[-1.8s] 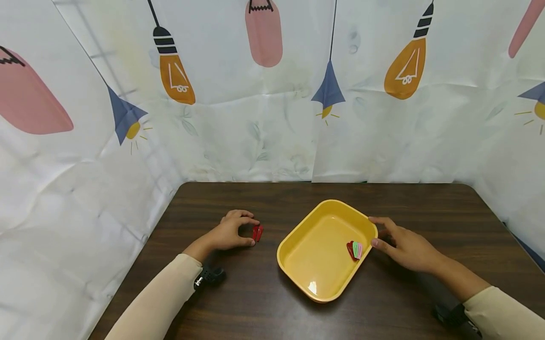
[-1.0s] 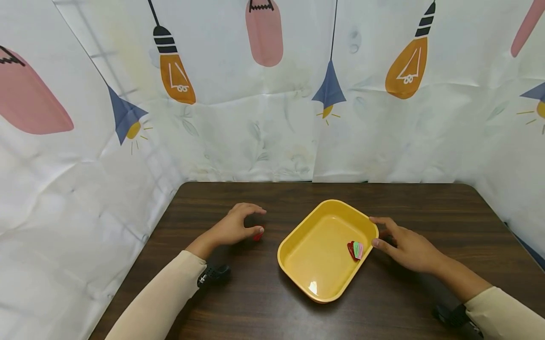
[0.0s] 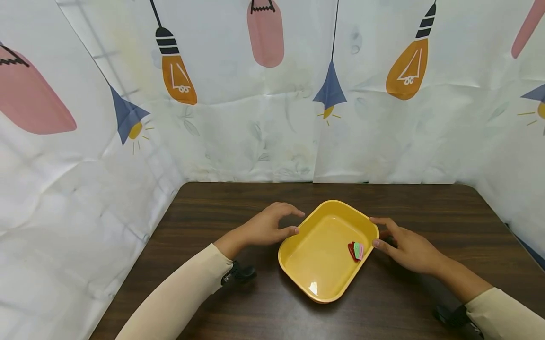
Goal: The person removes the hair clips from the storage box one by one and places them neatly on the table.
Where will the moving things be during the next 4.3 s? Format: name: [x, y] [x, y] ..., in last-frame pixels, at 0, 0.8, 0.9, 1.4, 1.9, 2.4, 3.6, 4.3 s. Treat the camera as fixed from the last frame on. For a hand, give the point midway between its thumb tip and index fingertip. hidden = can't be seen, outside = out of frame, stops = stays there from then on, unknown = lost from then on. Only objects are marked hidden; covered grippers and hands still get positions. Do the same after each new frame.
left hand: [293, 226] [315, 229] [318, 230] [330, 234] [336, 234] [345, 233] [352, 253] [353, 259]

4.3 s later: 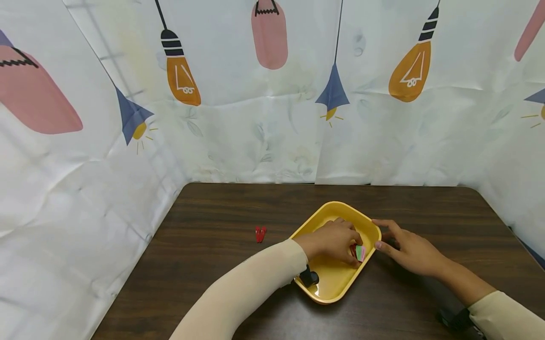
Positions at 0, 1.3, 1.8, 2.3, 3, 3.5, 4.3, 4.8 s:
green hair clip: [359, 253] [359, 252] [360, 248] [358, 240] [347, 226] [333, 223] [296, 216] [278, 219]
left hand: [355, 260] [355, 260] [355, 255] [353, 245] [342, 230] [328, 226] [290, 220] [272, 222]

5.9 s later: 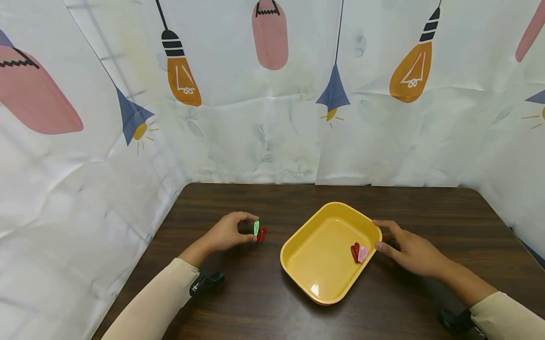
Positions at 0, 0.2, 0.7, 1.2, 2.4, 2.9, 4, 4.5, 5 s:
left hand: [248, 231] [247, 232] [245, 235] [246, 236] [262, 226] [279, 220] [318, 218] [332, 221] [341, 224]

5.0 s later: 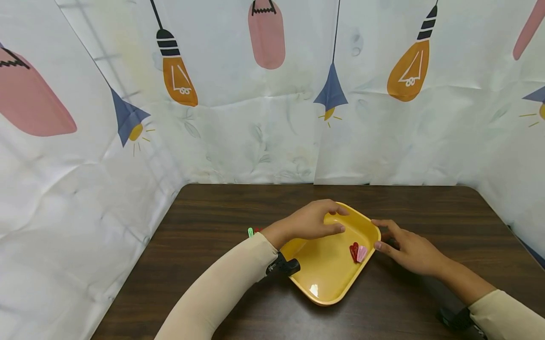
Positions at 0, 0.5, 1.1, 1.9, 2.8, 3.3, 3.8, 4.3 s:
pink hair clip: [361, 252] [361, 252] [361, 252] [361, 252] [360, 253] [360, 252] [359, 242] [353, 237]
left hand: [340, 224] [349, 235] [356, 249] [358, 258] [357, 261] [357, 260] [354, 247] [347, 241]

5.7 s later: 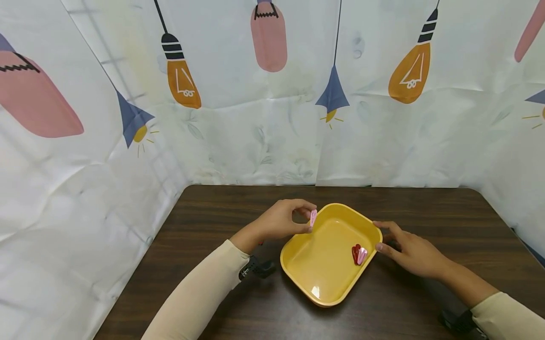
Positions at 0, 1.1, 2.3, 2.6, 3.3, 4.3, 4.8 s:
pink hair clip: [313, 218] [281, 221] [253, 227] [250, 229] [248, 234] [249, 240] [249, 240]
left hand: [307, 221] [273, 224] [245, 230] [242, 232] [239, 238] [239, 234] [249, 226]

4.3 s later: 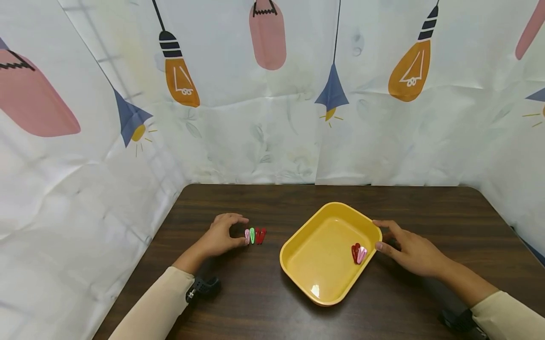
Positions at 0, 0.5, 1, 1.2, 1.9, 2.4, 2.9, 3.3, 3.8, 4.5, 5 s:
left hand: [238, 233] [248, 225] [259, 221] [263, 220] [281, 213] [296, 216] [299, 218] [310, 217] [320, 217] [339, 222] [348, 228]

